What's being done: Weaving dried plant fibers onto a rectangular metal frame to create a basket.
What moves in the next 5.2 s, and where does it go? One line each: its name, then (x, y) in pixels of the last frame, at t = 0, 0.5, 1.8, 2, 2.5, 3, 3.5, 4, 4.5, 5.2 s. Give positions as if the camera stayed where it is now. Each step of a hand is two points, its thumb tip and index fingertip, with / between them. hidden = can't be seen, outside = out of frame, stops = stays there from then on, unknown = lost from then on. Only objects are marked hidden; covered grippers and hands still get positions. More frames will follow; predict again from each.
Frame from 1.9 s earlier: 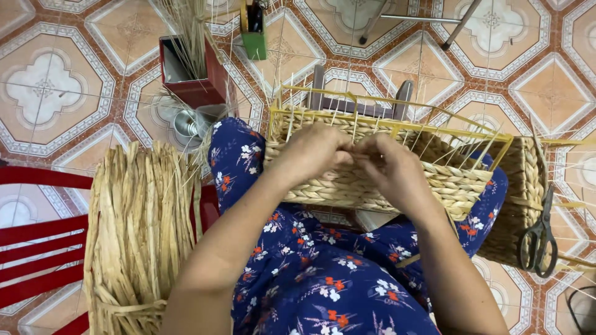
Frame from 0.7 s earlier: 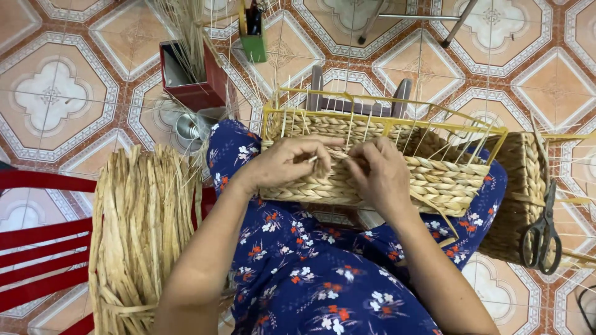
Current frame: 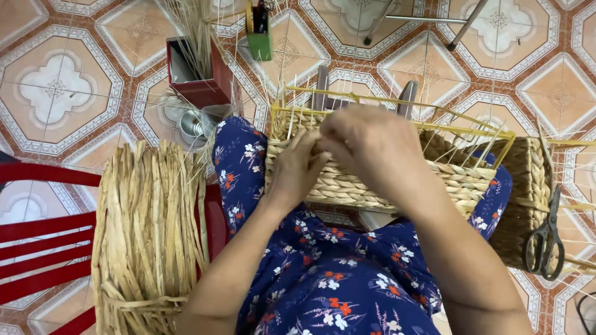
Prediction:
dried fiber weaving strand: (321, 144) (333, 194) (369, 206) (370, 210) (415, 234) (415, 234) (415, 234) (415, 234) (388, 213) (429, 200)
pair of long dried fiber strands: hidden hidden hidden hidden (162, 215) (292, 189) (345, 201) (401, 211) (402, 180) (458, 199)
left hand: (325, 155)/(322, 129) (301, 183)/(305, 162) (151, 212)/(157, 208) (154, 214)/(150, 208) (177, 215)/(171, 216) (278, 225)/(276, 221) (307, 231)/(310, 226) (320, 238)/(321, 217) (317, 153)/(317, 140) (315, 164)/(314, 162)
right hand: (325, 144)/(335, 134) (373, 213)/(370, 201) (423, 236)/(427, 224) (425, 234)/(428, 220) (430, 233)/(432, 214) (331, 218)/(327, 184) (376, 194)/(365, 168) (497, 192)/(485, 185) (536, 229)/(528, 215) (334, 160)/(338, 142)

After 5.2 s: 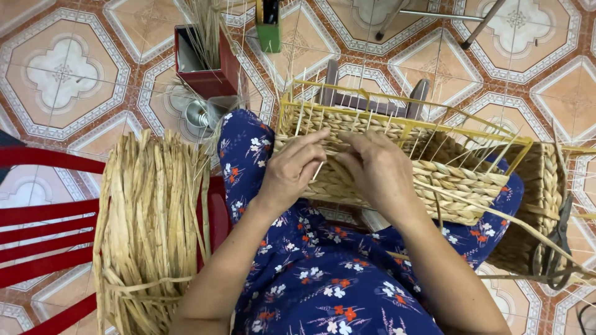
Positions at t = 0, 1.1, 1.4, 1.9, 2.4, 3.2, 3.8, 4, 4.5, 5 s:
dried fiber weaving strand: (436, 200) (428, 176) (391, 183) (356, 192) (374, 195) (365, 183) hidden hidden hidden hidden
pair of long dried fiber strands: (466, 200) (448, 182) (463, 121) (367, 103) (386, 79) (475, 195) (479, 184) (410, 157) (456, 158) (450, 171)
left hand: (320, 160)/(319, 158) (341, 145)/(336, 143) (336, 151)/(337, 143) (341, 140)/(343, 136) (346, 147)/(349, 143) (355, 143)/(352, 130) (361, 164)/(360, 157) (361, 157)/(352, 154) (346, 151)/(346, 142) (347, 152)/(355, 144)
right hand: (339, 157)/(344, 138) (361, 197)/(361, 173) (464, 144)/(479, 121) (364, 159)/(361, 159) (368, 148)/(362, 141) (359, 204)/(385, 158) (385, 167)/(376, 149) (439, 165)/(427, 153) (392, 172)/(389, 157) (369, 153)/(366, 142)

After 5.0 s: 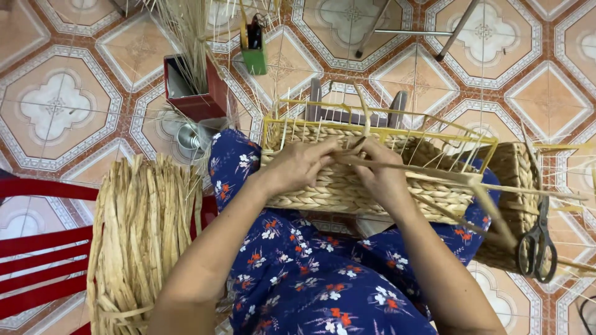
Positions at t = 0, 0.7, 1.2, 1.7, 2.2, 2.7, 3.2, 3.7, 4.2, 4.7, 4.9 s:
pair of long dried fiber strands: (428, 172) (395, 167) (415, 173) (395, 166) (432, 157) (435, 173) (383, 188) (428, 181) (466, 185) (422, 134) (423, 141)
left hand: (330, 160)/(337, 152) (345, 155)/(352, 149) (345, 155)/(346, 142) (356, 161)/(358, 162) (349, 160)/(349, 154) (349, 159)/(352, 154) (358, 157)/(360, 159) (343, 146)/(346, 140) (373, 172)/(375, 165) (368, 159)/(362, 153) (372, 166)/(363, 165)
right hand: (352, 160)/(349, 149) (397, 177)/(401, 165) (451, 206)/(453, 194) (403, 172)/(398, 161) (370, 157)/(375, 153) (373, 157)/(375, 155) (389, 170)/(395, 147) (388, 182)/(401, 168) (381, 174)/(383, 161) (388, 199)/(392, 189) (392, 178)/(393, 164)

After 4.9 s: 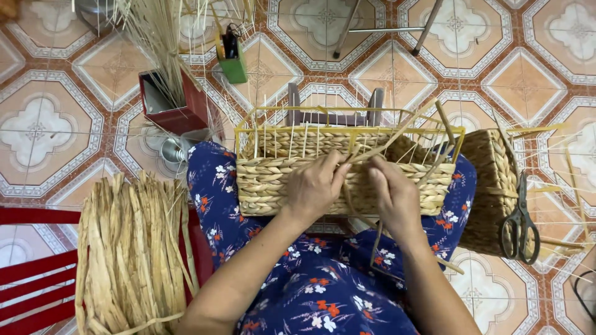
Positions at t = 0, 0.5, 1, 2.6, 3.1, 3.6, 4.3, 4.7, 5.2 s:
partly woven basket on yellow metal frame: (346, 163) (344, 161) (350, 161) (335, 153) (335, 153) (336, 157) (334, 158) stops
pair of long dried fiber strands: (396, 135) (372, 145) (355, 170) (374, 176) (420, 180) (419, 160) (408, 116) (383, 165) (417, 172)
left hand: (349, 164)/(340, 164) (344, 154)/(341, 151) (346, 156)/(350, 155) unknown
right hand: (369, 174)/(368, 160) (363, 155)/(361, 147) (373, 154)/(375, 151) (382, 193)/(370, 184) (440, 210)/(426, 206) (397, 165)/(393, 157) (355, 180)/(354, 169) (398, 177)/(412, 173) (389, 172)/(386, 164)

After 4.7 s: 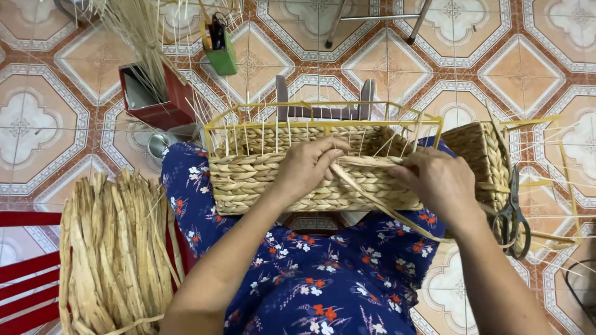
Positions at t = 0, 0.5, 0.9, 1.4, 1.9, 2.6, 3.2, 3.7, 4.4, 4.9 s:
pair of long dried fiber strands: (377, 163) (410, 170) (387, 137) (394, 106) (394, 166) (411, 171) (396, 123) (384, 172) (393, 174) (408, 146)
left hand: (340, 156)/(349, 153) (358, 173)/(356, 168) (341, 160)/(339, 155) (341, 147)/(356, 142) (355, 153)/(354, 161) (357, 150)/(359, 143) (353, 154)/(348, 154) (356, 154)/(357, 160) (360, 150)/(365, 135) (363, 156)/(363, 151)
right hand: (391, 176)/(405, 171) (381, 172)/(377, 164) (361, 151)/(360, 138) (371, 165)/(368, 135) (399, 175)/(414, 167) (375, 212)/(386, 188) (372, 154)/(377, 150) (390, 168)/(400, 143) (381, 203)/(390, 195) (391, 168)/(391, 152)

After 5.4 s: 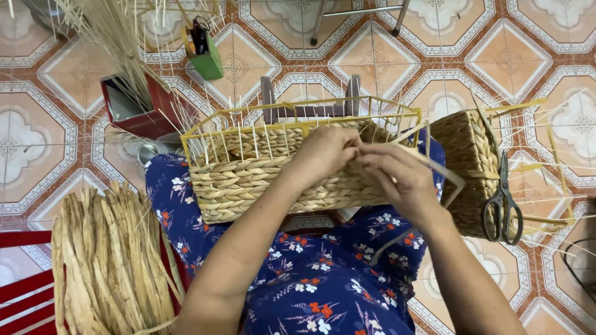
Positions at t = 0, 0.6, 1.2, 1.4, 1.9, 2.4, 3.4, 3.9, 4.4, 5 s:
pair of long dried fiber strands: (414, 149) (393, 164) (406, 163) (405, 129) (412, 116) (400, 161) (409, 164) stops
single dried fiber strand: hidden hidden hidden hidden hidden hidden hidden (120, 234) (112, 234) outside
left hand: (360, 152)/(358, 147) (357, 152)/(363, 147) (360, 154)/(360, 151) (367, 155)/(360, 154) (367, 150)/(364, 151) (374, 146)/(376, 148) (140, 240)/(129, 244) (146, 254)/(139, 255) (131, 252)/(132, 255) outside
right hand: (366, 169)/(362, 159) (425, 172)/(430, 165) (397, 184)/(397, 177) (388, 156)/(387, 149) (379, 169)/(378, 162) (420, 168)/(430, 163) (447, 191)/(442, 187) (431, 189)/(426, 187) (432, 192)/(427, 187) (445, 191)/(440, 183)

